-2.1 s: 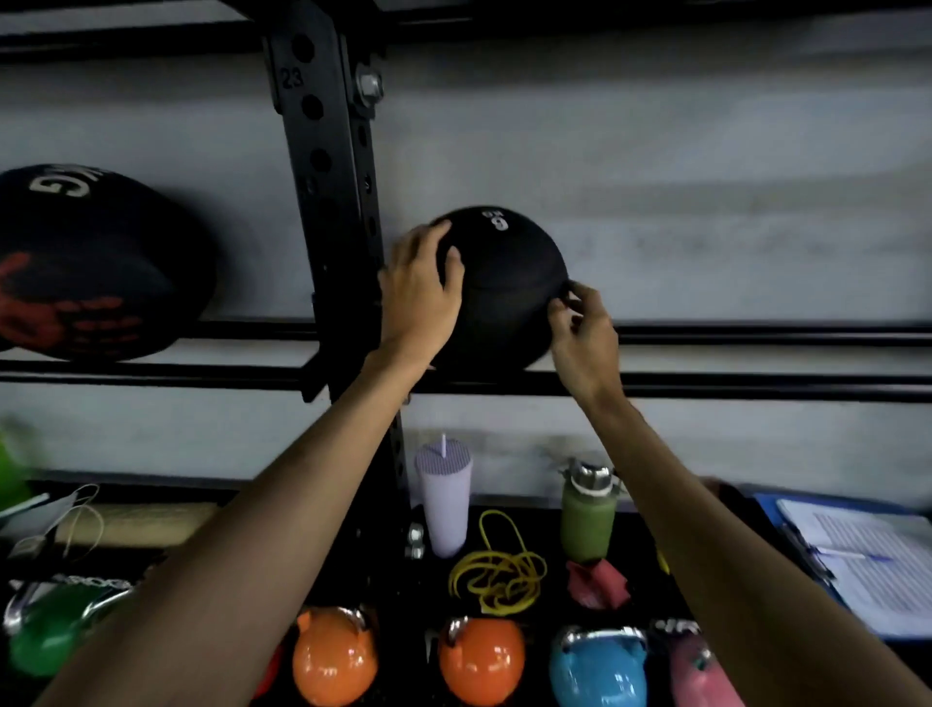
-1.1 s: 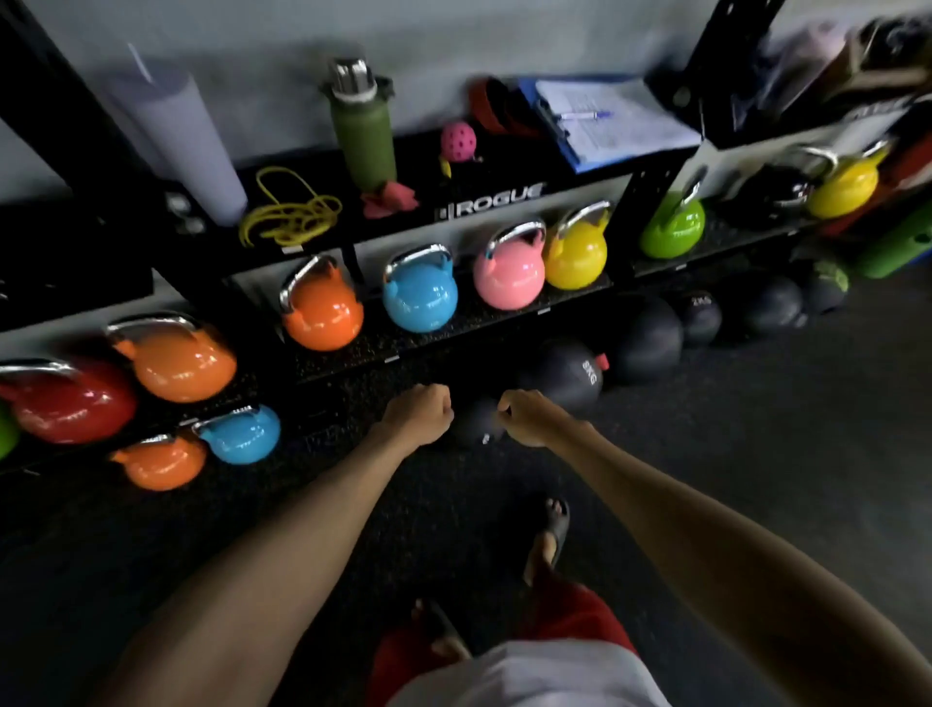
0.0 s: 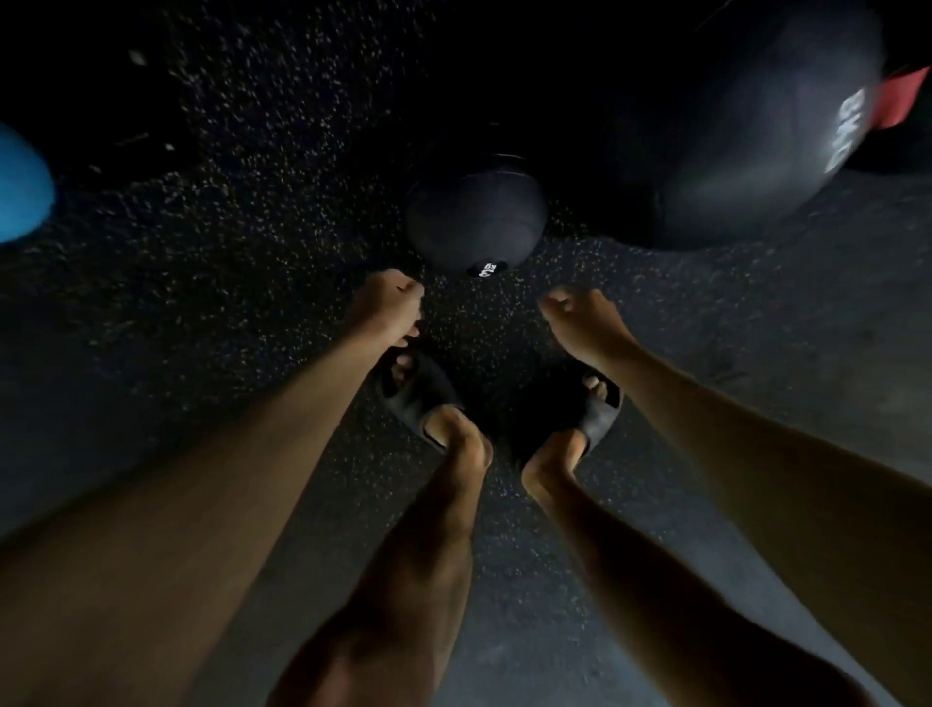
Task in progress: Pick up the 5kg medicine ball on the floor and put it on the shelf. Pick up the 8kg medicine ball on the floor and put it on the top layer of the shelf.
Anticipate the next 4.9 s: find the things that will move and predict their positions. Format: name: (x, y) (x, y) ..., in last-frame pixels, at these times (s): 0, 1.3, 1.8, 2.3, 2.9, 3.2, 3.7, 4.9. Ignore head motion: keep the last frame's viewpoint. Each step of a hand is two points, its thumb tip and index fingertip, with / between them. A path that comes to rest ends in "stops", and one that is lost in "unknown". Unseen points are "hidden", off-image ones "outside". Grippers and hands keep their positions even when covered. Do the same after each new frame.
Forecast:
small black slam ball marked 3: (475, 216) (502, 281) hidden hidden hidden hidden hidden hidden
left hand: (414, 273)/(418, 287) (367, 56)/(396, 194) unknown
right hand: (545, 290)/(536, 309) (728, 195)/(639, 246) unknown

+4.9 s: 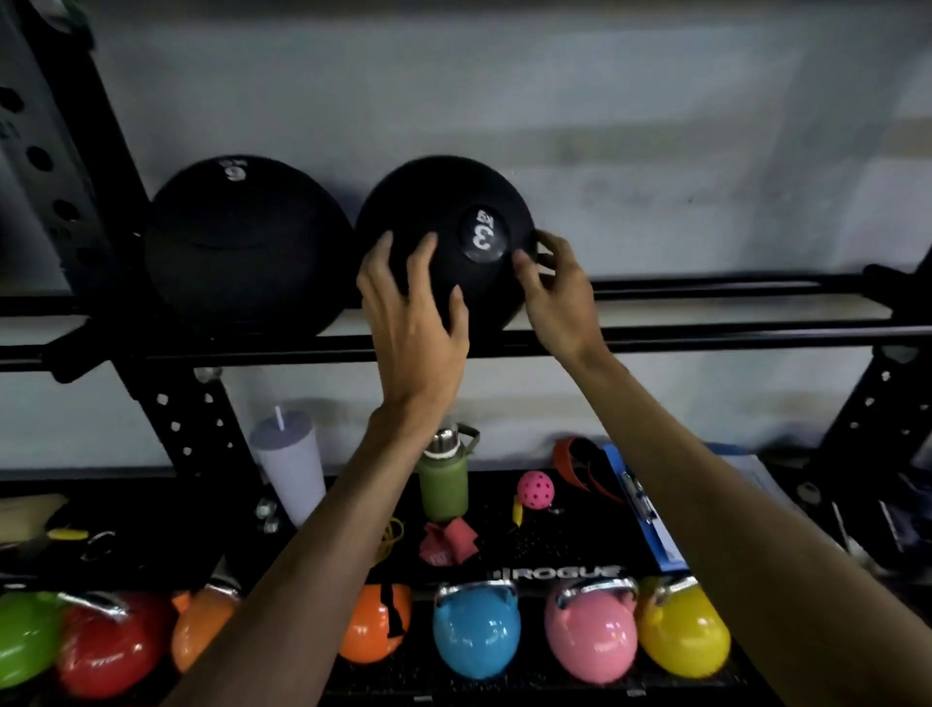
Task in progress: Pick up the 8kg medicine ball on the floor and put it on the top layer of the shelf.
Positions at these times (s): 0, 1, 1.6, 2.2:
left hand: (456, 285)/(428, 241) outside outside outside
right hand: (519, 252)/(530, 237) outside outside outside

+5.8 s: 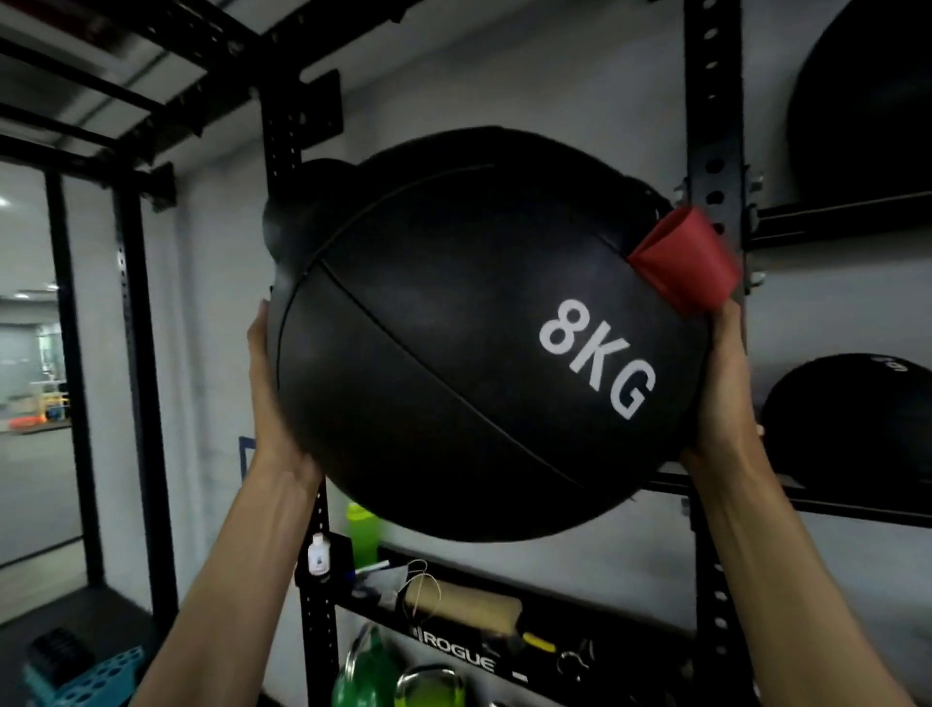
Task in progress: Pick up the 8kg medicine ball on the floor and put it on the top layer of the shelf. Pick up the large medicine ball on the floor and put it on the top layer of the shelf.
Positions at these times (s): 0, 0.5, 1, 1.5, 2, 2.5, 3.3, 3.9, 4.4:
black 8kg medicine ball with red loop: hidden hidden (324, 235) (343, 209) (369, 202) (385, 199) (386, 200) (407, 211) (400, 209)

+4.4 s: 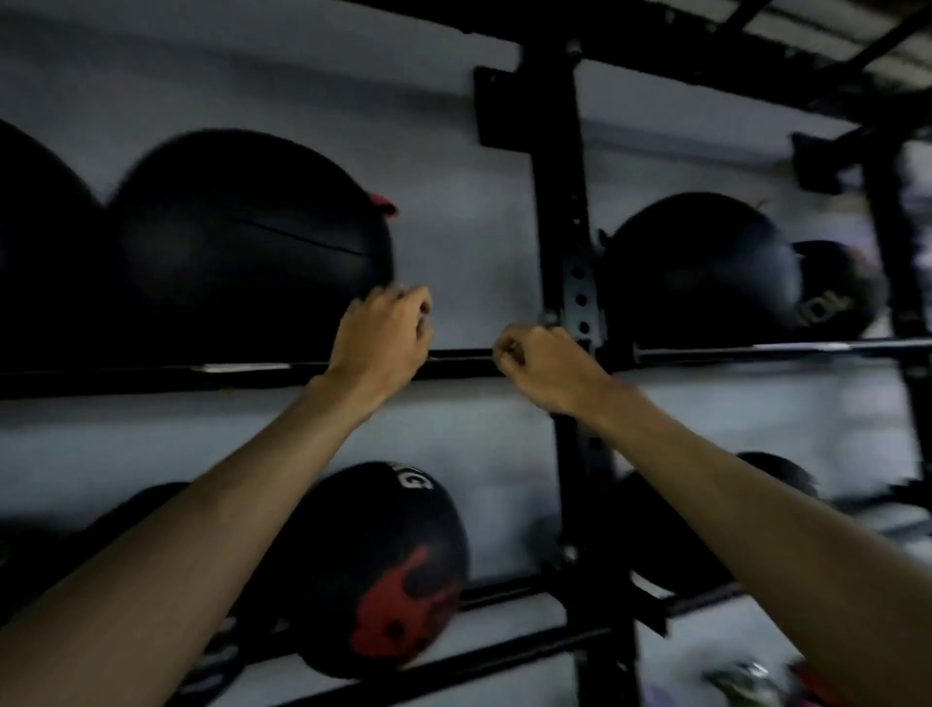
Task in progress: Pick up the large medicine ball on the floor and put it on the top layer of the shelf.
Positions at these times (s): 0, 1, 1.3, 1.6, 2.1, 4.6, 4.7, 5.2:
left hand: (424, 317)/(423, 315) outside outside outside outside outside outside outside
right hand: (501, 356)/(495, 361) outside outside outside outside outside outside outside

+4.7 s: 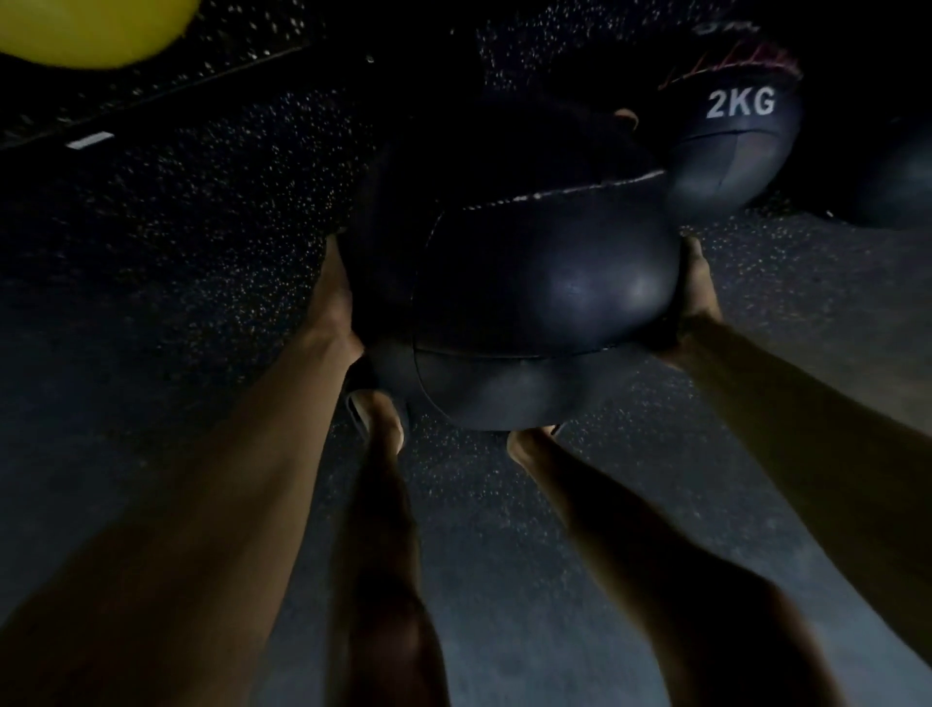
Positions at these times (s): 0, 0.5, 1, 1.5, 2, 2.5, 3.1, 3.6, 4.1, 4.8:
large black medicine ball with worn seams: (510, 265) (456, 511) hidden hidden hidden hidden hidden hidden hidden hidden
left hand: (347, 226)/(397, 237) outside/(143, 528) unknown
right hand: (665, 228)/(626, 241) outside/(834, 408) unknown

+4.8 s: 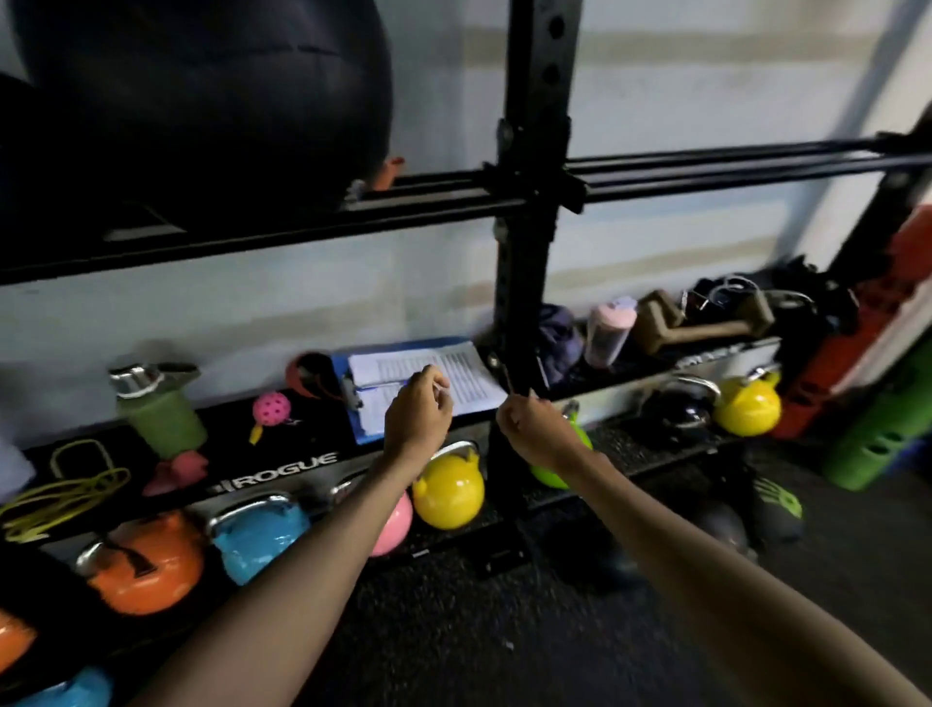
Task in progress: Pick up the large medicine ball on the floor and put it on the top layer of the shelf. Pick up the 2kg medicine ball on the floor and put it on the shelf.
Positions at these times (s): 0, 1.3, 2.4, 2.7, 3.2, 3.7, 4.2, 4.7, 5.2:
black 2kg medicine ball with red laces: (604, 561) (604, 561) (613, 544) (620, 552) (647, 554) (679, 506) (720, 467) (747, 380) (721, 279)
left hand: (447, 395)/(451, 390) (686, 557)/(693, 562) (593, 551)/(598, 566) (599, 558)/(610, 563) (612, 529)/(607, 554) (638, 469)/(622, 494) (679, 422)/(640, 452) (682, 338)/(641, 376) (648, 212)/(591, 259)
right hand: (511, 421)/(516, 433) (749, 562)/(746, 575) (623, 509)/(623, 512) (630, 519)/(628, 520) (676, 523)/(676, 531) (727, 479)/(726, 492) (772, 428)/(759, 445) (810, 322)/(779, 336) (803, 208)/(758, 238)

